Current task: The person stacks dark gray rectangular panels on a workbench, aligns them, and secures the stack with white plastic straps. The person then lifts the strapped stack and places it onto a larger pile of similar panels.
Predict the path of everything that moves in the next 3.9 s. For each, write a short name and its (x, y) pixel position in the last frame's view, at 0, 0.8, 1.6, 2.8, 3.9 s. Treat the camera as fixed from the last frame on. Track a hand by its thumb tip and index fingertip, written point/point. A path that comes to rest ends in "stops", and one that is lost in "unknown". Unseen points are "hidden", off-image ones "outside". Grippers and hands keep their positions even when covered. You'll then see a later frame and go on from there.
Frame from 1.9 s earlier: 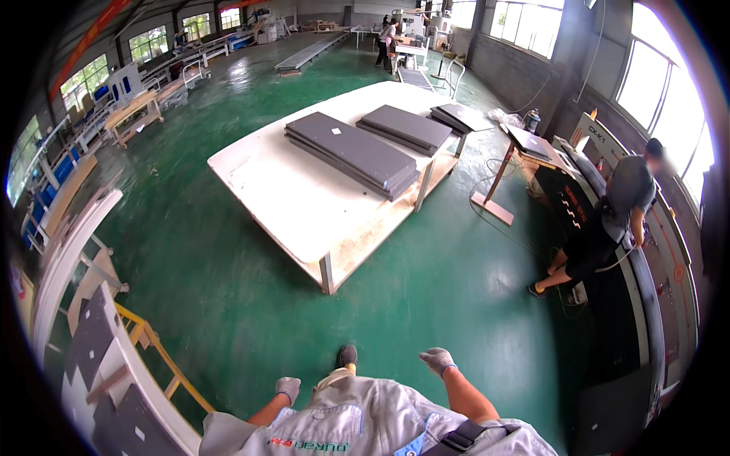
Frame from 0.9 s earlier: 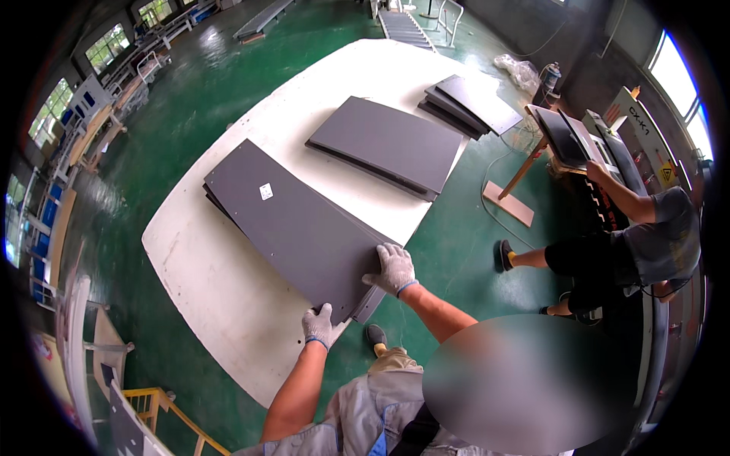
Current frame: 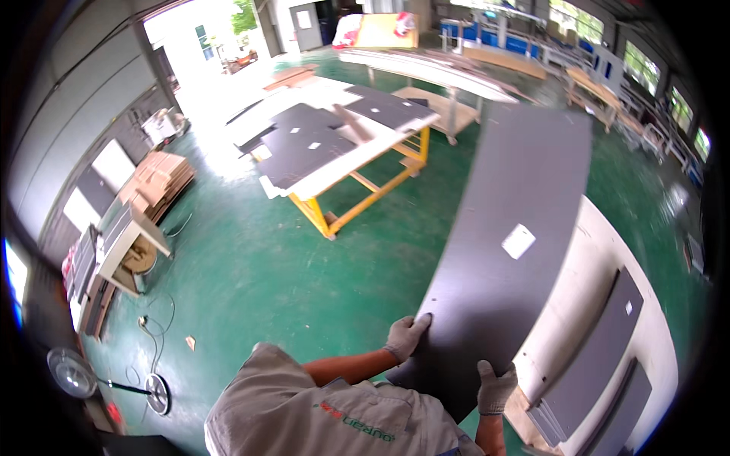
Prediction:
long dark gray panel with a tan groove: (502, 256) (175, 272) (173, 182) (248, 116) (258, 95)
small notched dark gray panel: (258, 139) (258, 139) (258, 139) (258, 139) (246, 122)
left hand: (427, 315)/(422, 328) (180, 299)/(180, 294) (173, 174)/(178, 167) (221, 136)/(224, 137) (239, 123)/(233, 133)
right hand: (483, 362)/(492, 357) (247, 239)/(260, 240) (212, 160)/(213, 162) (226, 164)/(231, 170) (249, 148)/(253, 147)

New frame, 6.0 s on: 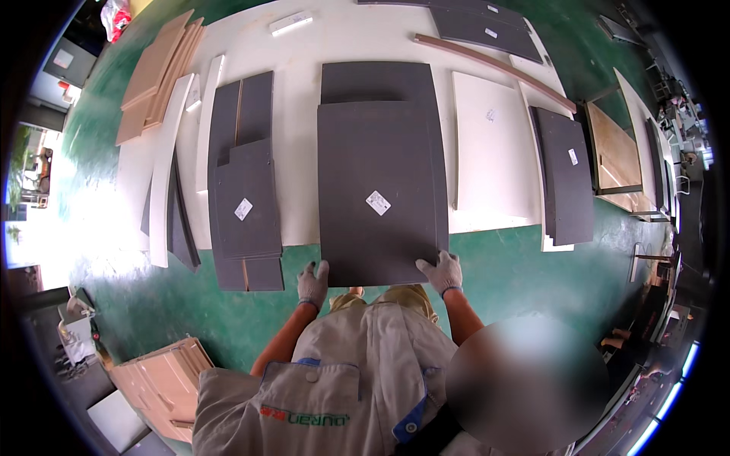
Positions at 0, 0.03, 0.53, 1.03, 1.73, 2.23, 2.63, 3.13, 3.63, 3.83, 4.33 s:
wide dark gray rectangular panel: (380, 196) (381, 196) (360, 200) (363, 200) (371, 197) (357, 193) (343, 189) (346, 191) (349, 191) (353, 188) (355, 190)
left hand: (327, 262)/(323, 266) (326, 264)/(325, 266) (315, 262)/(318, 266) (319, 254)/(319, 251) (336, 264)/(349, 256) (313, 252)/(328, 246) (312, 252)/(325, 247) (343, 261)/(343, 268) (355, 262)/(355, 269) (358, 262)/(360, 271) (310, 260)/(304, 262)
right hand: (420, 263)/(442, 253) (421, 264)/(446, 253) (403, 269)/(424, 253) (398, 276)/(415, 269) (412, 284)/(416, 274) (402, 292)/(415, 282) (448, 303)/(452, 308) (481, 318)/(489, 316) (482, 284)/(486, 285) (462, 297)/(469, 297) (444, 280)/(453, 278)

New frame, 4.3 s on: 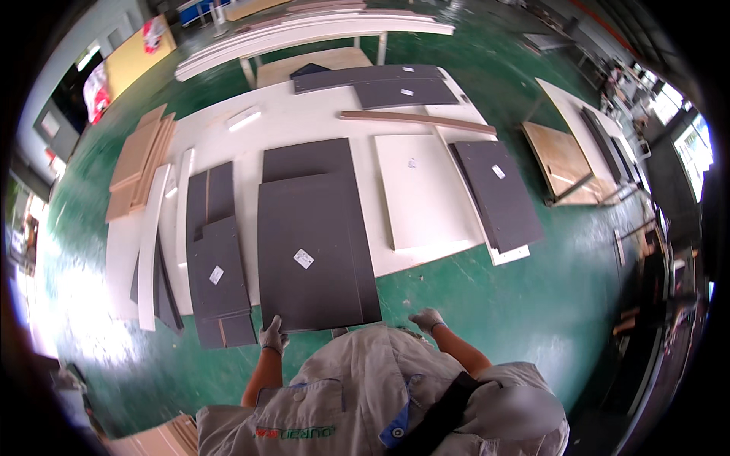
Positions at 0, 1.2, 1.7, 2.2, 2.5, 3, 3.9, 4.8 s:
left hand: (278, 316)/(273, 321) (277, 318)/(274, 322) (281, 314)/(276, 318) (279, 315)/(277, 318) (278, 315)/(276, 318) (279, 317)/(275, 319) (390, 327)/(376, 326) (572, 192)/(570, 197)
right hand: (408, 319)/(417, 317) (412, 330)/(412, 329) (417, 322)/(428, 322) (416, 319)/(427, 319) (417, 321)/(428, 321) (414, 325)/(417, 323) (482, 338)/(486, 332) (563, 269)/(562, 269)

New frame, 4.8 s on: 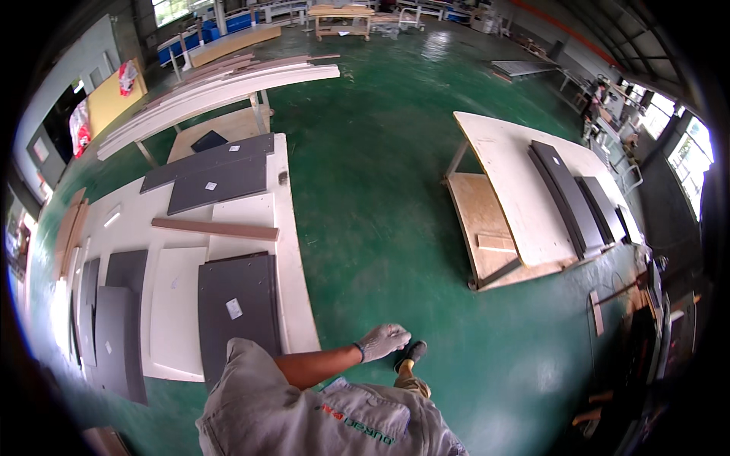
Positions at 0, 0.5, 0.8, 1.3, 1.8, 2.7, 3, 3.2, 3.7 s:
brown panel with a white label: hidden hidden (193, 121) (193, 121) (193, 121) (193, 121) (193, 121) (171, 95) (182, 98)
left hand: (408, 336)/(405, 343) (371, 219)/(373, 222) (333, 153)/(337, 158) (279, 116)/(283, 119) (225, 122)/(228, 123) (165, 136)/(169, 137) (145, 113)/(145, 117) (153, 103)/(151, 107) (165, 104)/(164, 110)
right hand: (428, 413)/(431, 409) (487, 229)/(491, 233) (414, 165)/(414, 165) (338, 113)/(346, 117) (306, 105)/(309, 107) (193, 81)/(194, 81) (198, 85)/(202, 86) stops

